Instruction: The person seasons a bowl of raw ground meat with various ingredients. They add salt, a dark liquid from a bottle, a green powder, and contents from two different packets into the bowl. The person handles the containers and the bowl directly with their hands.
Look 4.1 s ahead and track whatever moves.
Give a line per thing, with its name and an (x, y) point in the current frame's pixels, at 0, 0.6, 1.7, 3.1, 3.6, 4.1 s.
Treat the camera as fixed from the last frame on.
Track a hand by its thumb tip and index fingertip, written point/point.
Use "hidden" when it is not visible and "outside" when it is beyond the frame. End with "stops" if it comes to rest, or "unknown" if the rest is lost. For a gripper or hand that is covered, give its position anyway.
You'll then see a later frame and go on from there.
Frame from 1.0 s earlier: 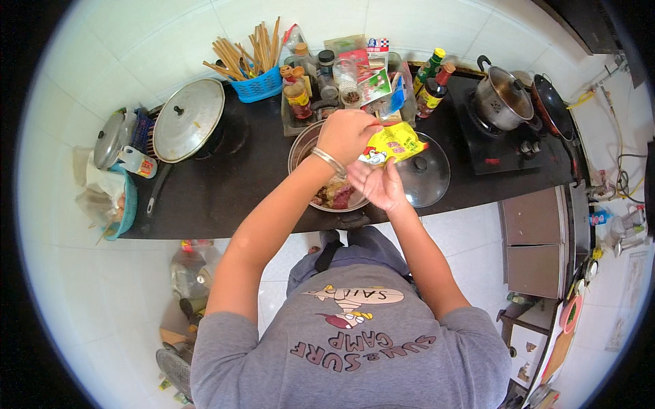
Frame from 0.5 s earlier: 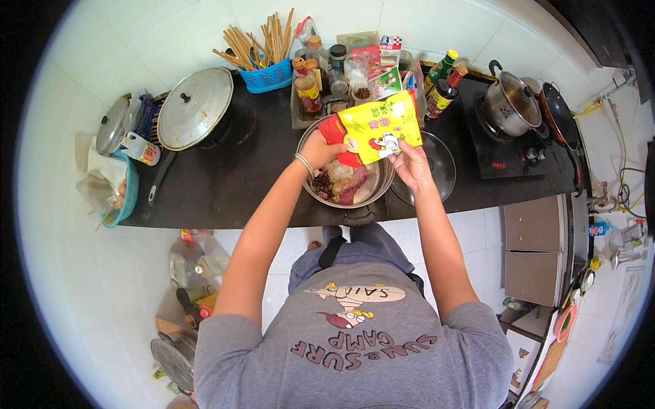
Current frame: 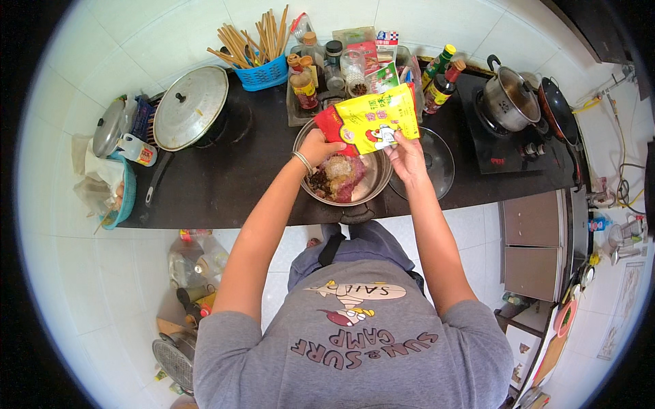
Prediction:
yellow and red seasoning packet: (369, 121) (369, 113) (370, 110) (370, 113) (384, 121) (424, 127)
left hand: (345, 144)/(344, 130) (342, 136)/(340, 126) (343, 135)/(340, 126) (343, 137)/(341, 129) (384, 92)/(380, 105) (416, 114)/(411, 118)
right hand: (393, 135)/(395, 121) (394, 128)/(395, 115) (395, 125)/(396, 112) (395, 125)/(394, 115) (396, 141)/(383, 153) (421, 145)/(421, 145)

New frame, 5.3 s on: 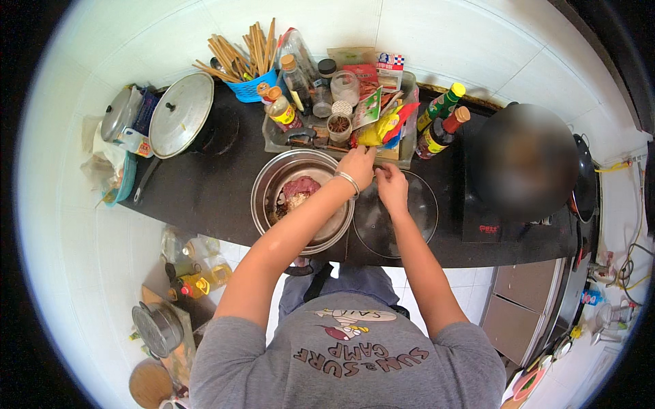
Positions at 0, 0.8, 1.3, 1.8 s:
left hand: (368, 168)/(372, 149) (295, 195)/(295, 184) (258, 231)/(260, 221) (222, 258)/(224, 249)
right hand: (378, 170)/(385, 164) (353, 190)/(358, 180) (326, 221)/(333, 212) (240, 251)/(240, 244)

